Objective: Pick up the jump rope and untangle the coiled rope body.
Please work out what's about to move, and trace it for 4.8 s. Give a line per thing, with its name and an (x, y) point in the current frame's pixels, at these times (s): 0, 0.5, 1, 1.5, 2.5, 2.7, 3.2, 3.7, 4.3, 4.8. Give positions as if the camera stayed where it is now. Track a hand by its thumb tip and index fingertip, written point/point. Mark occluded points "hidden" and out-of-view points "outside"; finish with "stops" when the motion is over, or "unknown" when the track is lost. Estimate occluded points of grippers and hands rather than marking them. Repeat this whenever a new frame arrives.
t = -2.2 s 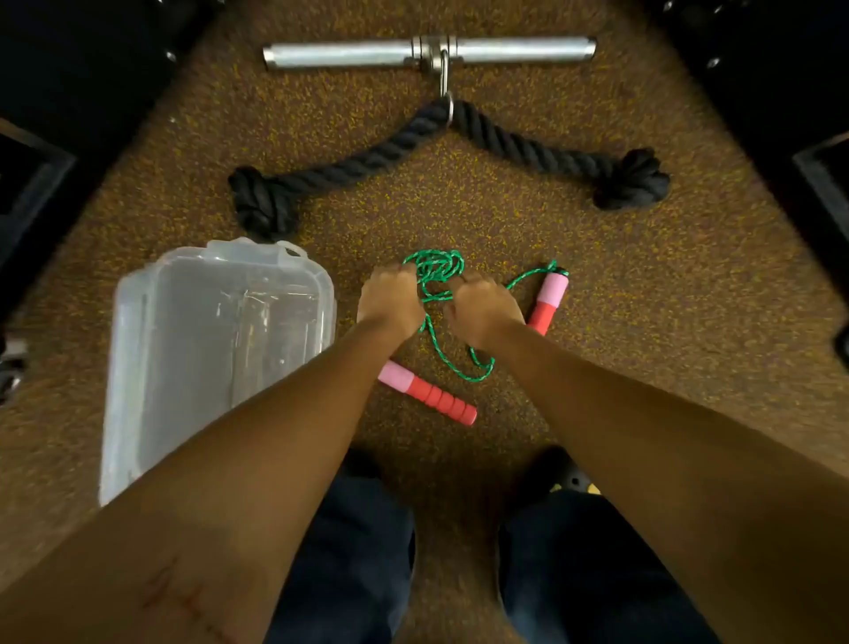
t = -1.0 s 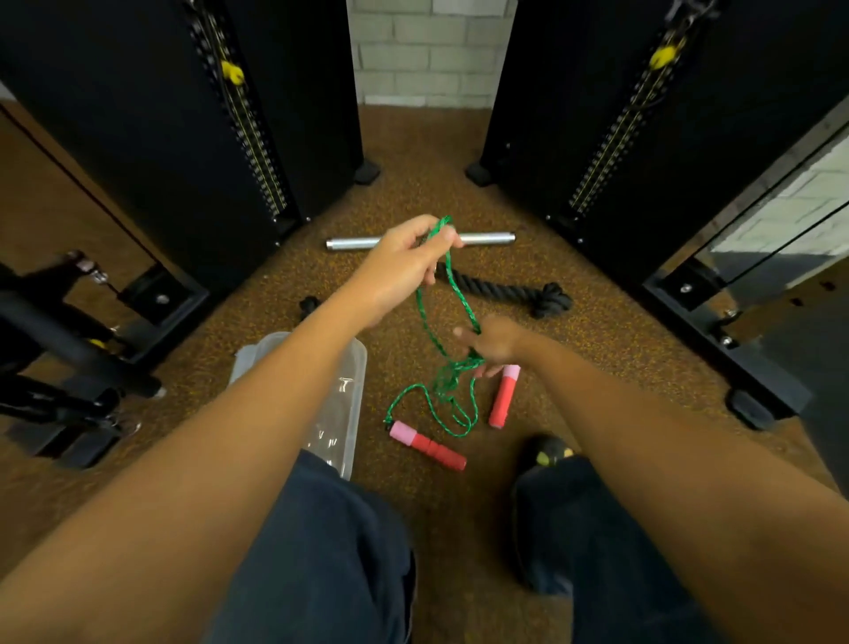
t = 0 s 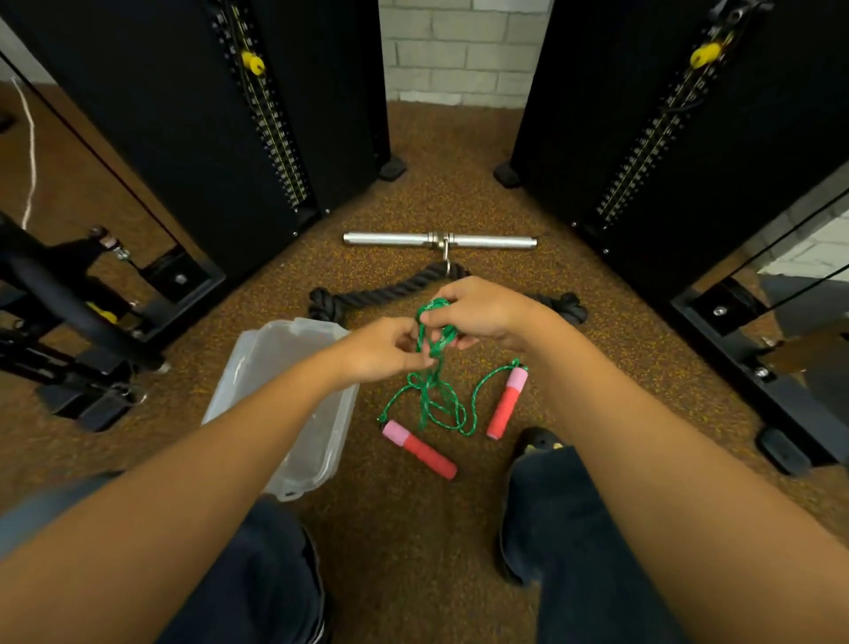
green jump rope with pink and red handles: (432, 365) (408, 364) (398, 308) (419, 330) (413, 332) (410, 314) (424, 303) (420, 308) (424, 300) (429, 308)
left hand: (432, 367)/(426, 356) (419, 310)/(415, 325) (356, 304)/(365, 307) (405, 273)/(414, 285) (419, 289)/(427, 302) (400, 248)/(414, 264) (435, 328)/(443, 333) (393, 245)/(419, 256) (420, 388)/(421, 384) (427, 365)/(432, 372)
right hand: (421, 317)/(425, 324) (412, 329)/(422, 310) (439, 293)/(448, 315) (425, 240)/(411, 247) (406, 274)/(401, 303) (395, 323)/(384, 334) (458, 241)/(439, 250) (406, 311)/(403, 319) (452, 223)/(437, 227) (510, 211)/(488, 217)

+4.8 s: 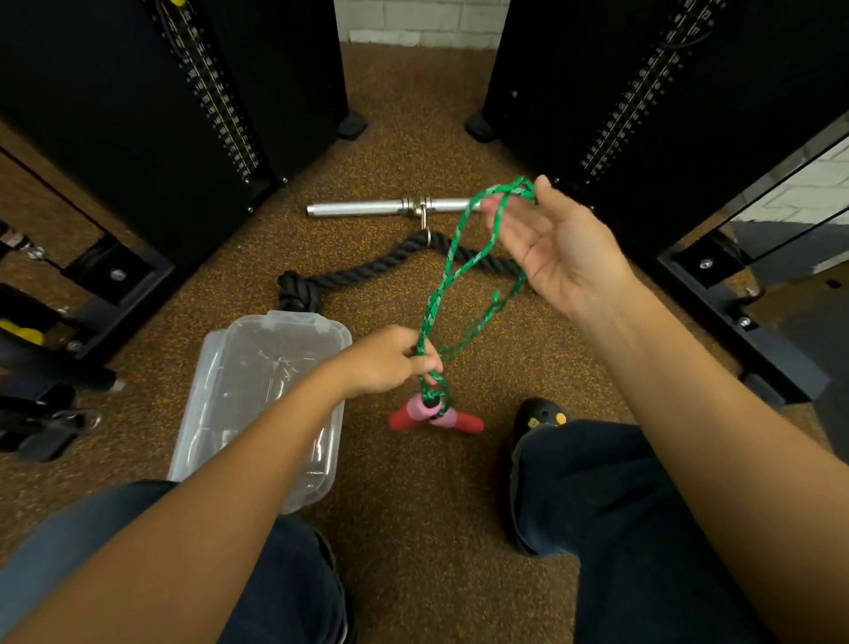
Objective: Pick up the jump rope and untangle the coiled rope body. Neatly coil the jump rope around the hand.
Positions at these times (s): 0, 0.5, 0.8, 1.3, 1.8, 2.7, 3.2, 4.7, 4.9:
green jump rope with pink and red handles: (438, 299) (433, 355) (441, 348) (455, 356) (452, 360) (434, 348) (430, 334) (401, 309) (396, 310)
left hand: (437, 361)/(442, 367) (440, 311)/(453, 311) (426, 300)/(441, 301) (439, 276)/(444, 316) (443, 267)/(492, 340) (426, 264)/(459, 293) (427, 232)/(476, 282) (374, 215)/(418, 199) (382, 231)/(410, 225)
right hand: (534, 180)/(505, 188) (432, 353)/(451, 359) (487, 338)/(501, 340) (439, 290)/(440, 296) (428, 260)/(431, 271) (410, 321)/(424, 319) (429, 261)/(449, 291) (416, 309)/(416, 321) (417, 325)/(402, 314)

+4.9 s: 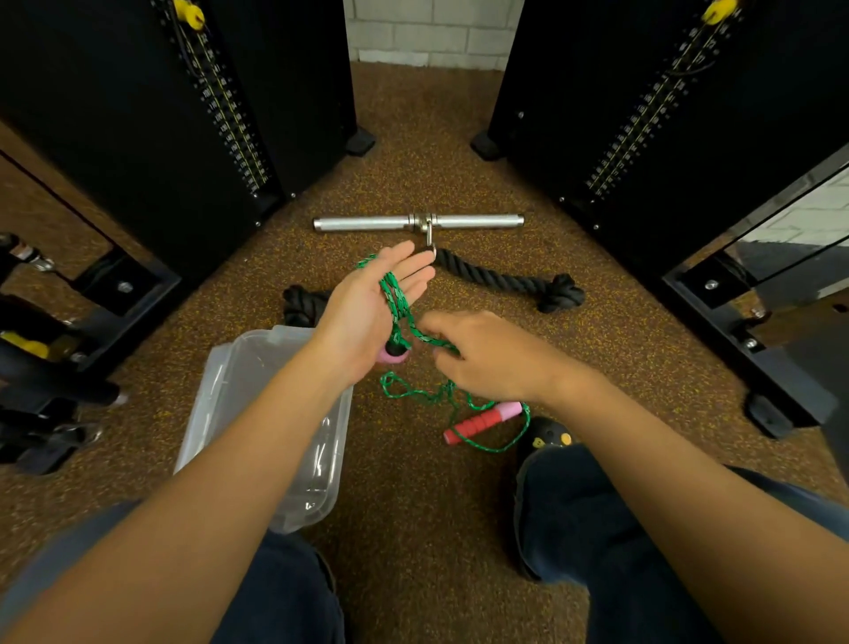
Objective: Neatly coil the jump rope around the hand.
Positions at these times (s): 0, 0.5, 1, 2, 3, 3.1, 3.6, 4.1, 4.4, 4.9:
green jump rope with pink and red handles: (405, 332) (428, 363) (419, 331) (421, 355) (411, 315) (414, 315) (417, 332) (421, 343) (431, 354) (418, 317)
left hand: (393, 253)/(420, 246) (463, 289)/(475, 360) (414, 248)/(475, 268) (471, 293)/(491, 350) (427, 272)/(427, 245) (429, 272)/(442, 274) (440, 273)/(462, 330) (443, 277)/(452, 302) (450, 317)/(491, 317) (416, 243)/(468, 237)
right hand: (426, 347)/(411, 336) (420, 330)/(456, 309) (437, 298)/(454, 352) (443, 314)/(457, 310) (406, 331)/(415, 333) (411, 321)/(424, 317) (432, 282)/(428, 296) (441, 321)/(410, 323) (437, 318)/(415, 322) (424, 303)/(415, 347)

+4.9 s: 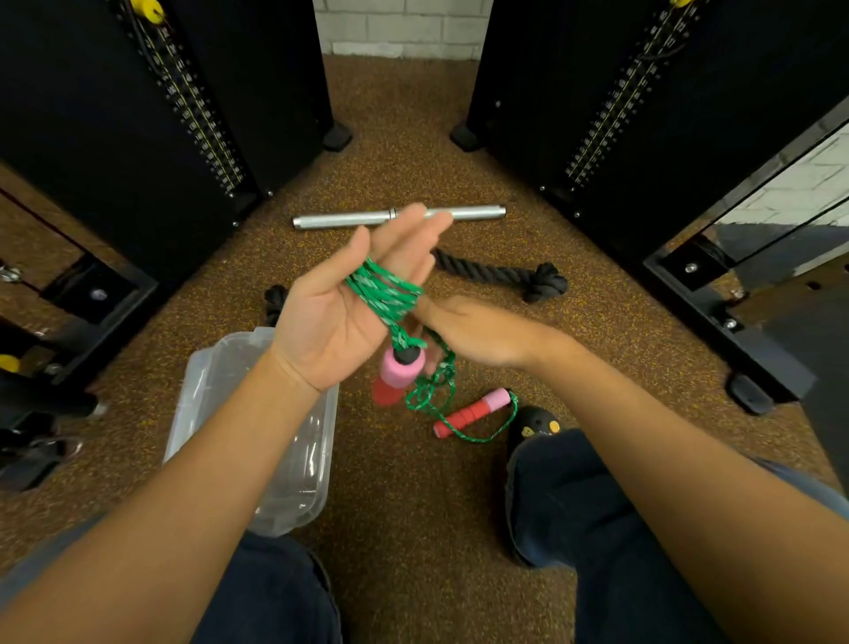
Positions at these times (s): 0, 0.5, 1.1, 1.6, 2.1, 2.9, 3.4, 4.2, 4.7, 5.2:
green jump rope with pink and red handles: (395, 312) (392, 308) (401, 316) (394, 311) (388, 299) (381, 289) (377, 293) (407, 327) (381, 297) (384, 293)
left hand: (388, 237)/(440, 229) (415, 282)/(424, 289) (408, 293)/(413, 294) (413, 276)/(405, 296) (395, 270)/(388, 287) (390, 260)/(394, 291) (414, 277)/(407, 308) (448, 347)/(471, 365) (384, 237)/(431, 215) (409, 289)/(422, 247)
right hand: (401, 298)/(396, 343) (412, 326)/(414, 327) (464, 314)/(471, 309) (416, 311)/(415, 305) (483, 332)/(511, 341) (460, 311)/(467, 302) (418, 300)/(401, 272) (417, 274)/(447, 259) (405, 298)/(404, 299) (394, 322)/(397, 318)

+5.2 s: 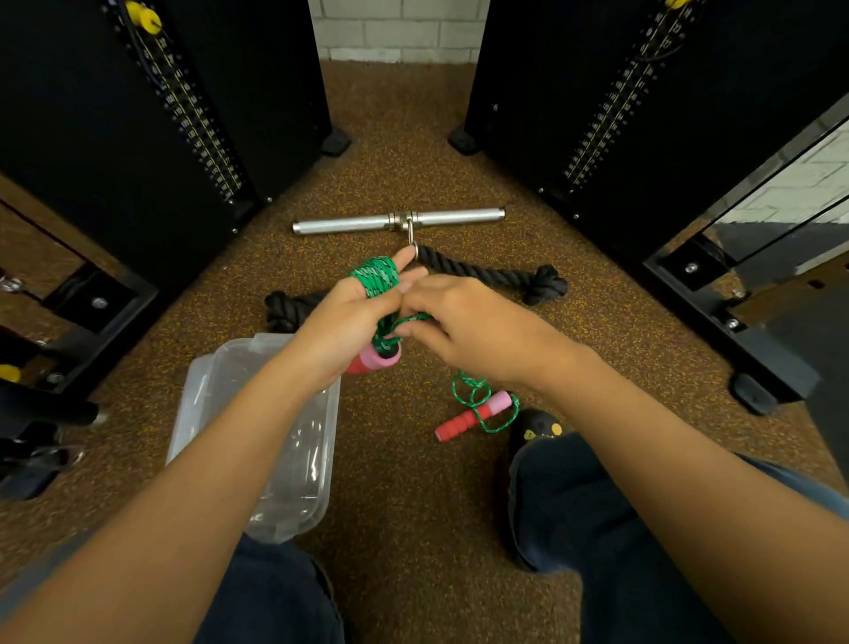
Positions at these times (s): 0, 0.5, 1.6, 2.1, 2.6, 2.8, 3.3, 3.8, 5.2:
green jump rope with pink and red handles: (382, 299) (413, 342) (397, 339) (394, 311) (382, 279) (389, 290) (371, 288) (366, 288) (372, 284)
left hand: (407, 294)/(419, 252) (426, 274)/(480, 368) (422, 268)/(434, 363) (375, 231)/(390, 280) (415, 263)/(434, 270) (438, 287)/(416, 337) (418, 303)/(427, 293) (417, 301)/(418, 295) (411, 278)/(416, 309)
right hand: (392, 328)/(395, 324) (413, 302)/(448, 289) (399, 328)/(429, 298) (420, 281)/(414, 295) (400, 329)/(402, 328) (408, 323)/(411, 330) (439, 278)/(425, 285) (428, 291)/(426, 294) (422, 298)/(414, 296)

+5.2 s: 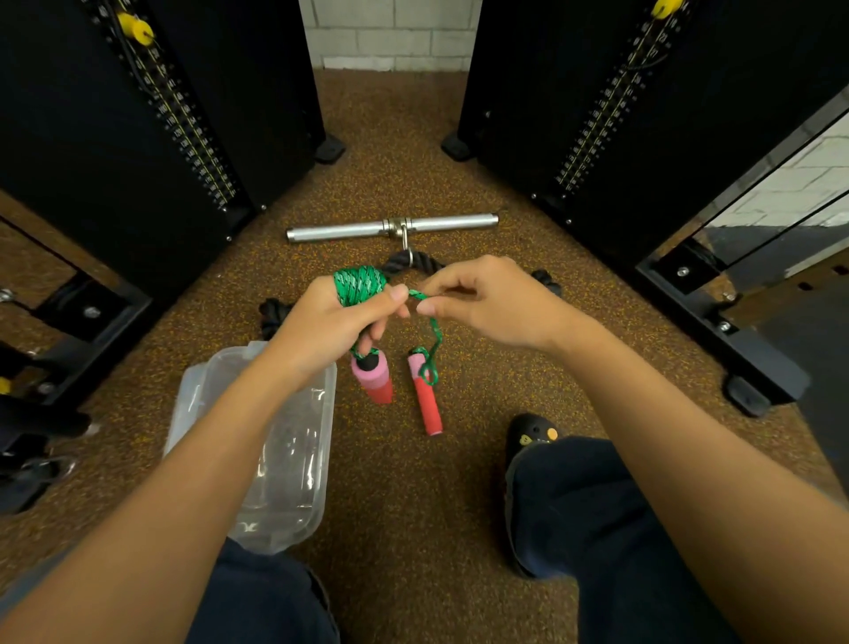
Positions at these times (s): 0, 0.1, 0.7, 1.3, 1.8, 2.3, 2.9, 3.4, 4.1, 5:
green jump rope with pink and red handles: (365, 292) (372, 300) (391, 317) (386, 315) (403, 345) (355, 285) (395, 339) (363, 290) (379, 294) (421, 339)
left hand: (404, 286)/(409, 317) (411, 297)/(417, 325) (387, 256)/(441, 252) (403, 280)/(424, 263) (427, 283)/(429, 377) (325, 229)/(384, 217) (441, 297)/(416, 371) (324, 209)/(355, 246) (408, 274)/(427, 263) (410, 258)/(410, 307)
right hand: (414, 306)/(407, 304) (420, 300)/(417, 298) (419, 284)/(409, 290) (407, 337)/(392, 331) (411, 318)/(429, 271) (418, 320)/(429, 335) (400, 339)/(431, 317) (432, 283)/(431, 301) (394, 334)/(391, 333) (413, 259)/(410, 287)

